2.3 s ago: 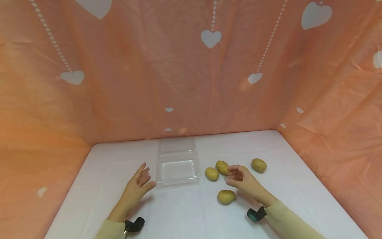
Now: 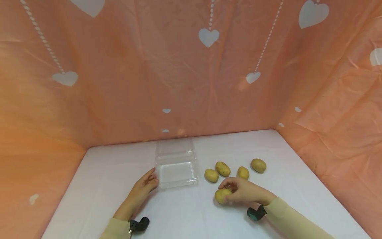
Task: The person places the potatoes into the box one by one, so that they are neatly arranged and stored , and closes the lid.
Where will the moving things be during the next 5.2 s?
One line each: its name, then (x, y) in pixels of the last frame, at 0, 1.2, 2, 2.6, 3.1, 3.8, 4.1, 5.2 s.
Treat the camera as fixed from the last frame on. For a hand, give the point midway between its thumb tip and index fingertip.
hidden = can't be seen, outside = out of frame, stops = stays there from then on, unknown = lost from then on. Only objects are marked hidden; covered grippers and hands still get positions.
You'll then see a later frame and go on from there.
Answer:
yellow potato: (223, 196) (190, 160) (170, 163) (168, 170) (169, 171) (165, 167) stops
right hand: (219, 195) (187, 160) (167, 163) (166, 170) (169, 170) (164, 169) (164, 169) (206, 164)

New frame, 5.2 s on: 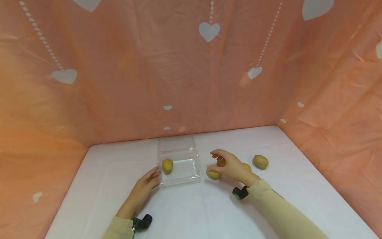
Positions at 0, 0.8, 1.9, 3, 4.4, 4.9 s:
long speckled yellow potato: (221, 163) (225, 166) (224, 167) (202, 153) (180, 163) (179, 165)
right hand: (207, 162) (221, 167) (221, 168) (198, 154) (177, 164) (176, 168)

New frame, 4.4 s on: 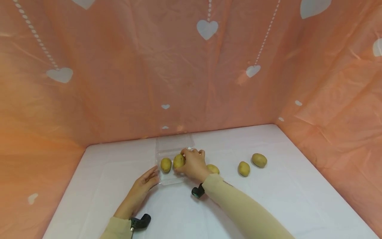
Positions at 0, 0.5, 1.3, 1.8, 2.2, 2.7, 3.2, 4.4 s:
right hand: (175, 163) (175, 167) (174, 165) (189, 158) (213, 153) (240, 152) (253, 155) (256, 161)

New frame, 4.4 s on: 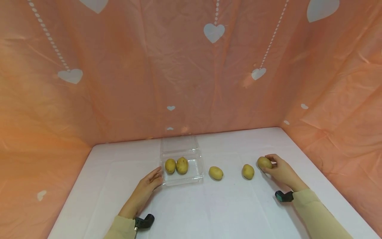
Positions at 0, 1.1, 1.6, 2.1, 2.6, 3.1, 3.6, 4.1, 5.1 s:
brownish potato: (264, 163) (254, 154) (230, 152) (206, 155) (194, 159) stops
right hand: (261, 163) (251, 153) (225, 151) (201, 155) (189, 159) (186, 160) (188, 160) (188, 160) (208, 166)

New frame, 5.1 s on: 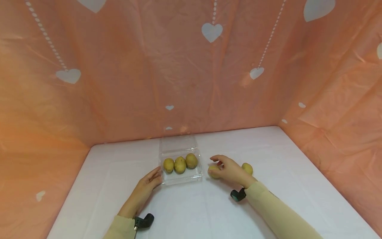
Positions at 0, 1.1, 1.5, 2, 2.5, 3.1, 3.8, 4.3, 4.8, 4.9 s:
small pale yellow potato: (214, 172) (215, 172) (215, 171) (215, 167) (211, 156) (193, 160) (175, 169) (172, 170) stops
right hand: (207, 165) (209, 172) (210, 171) (212, 166) (207, 156) (187, 160) (170, 169) (167, 169) stops

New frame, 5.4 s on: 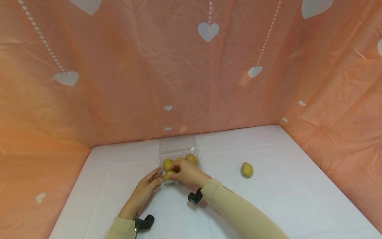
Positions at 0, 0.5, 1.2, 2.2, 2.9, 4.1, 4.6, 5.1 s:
right hand: (166, 176) (168, 174) (203, 156) (241, 159) (246, 164) (243, 169) (244, 168) (245, 166)

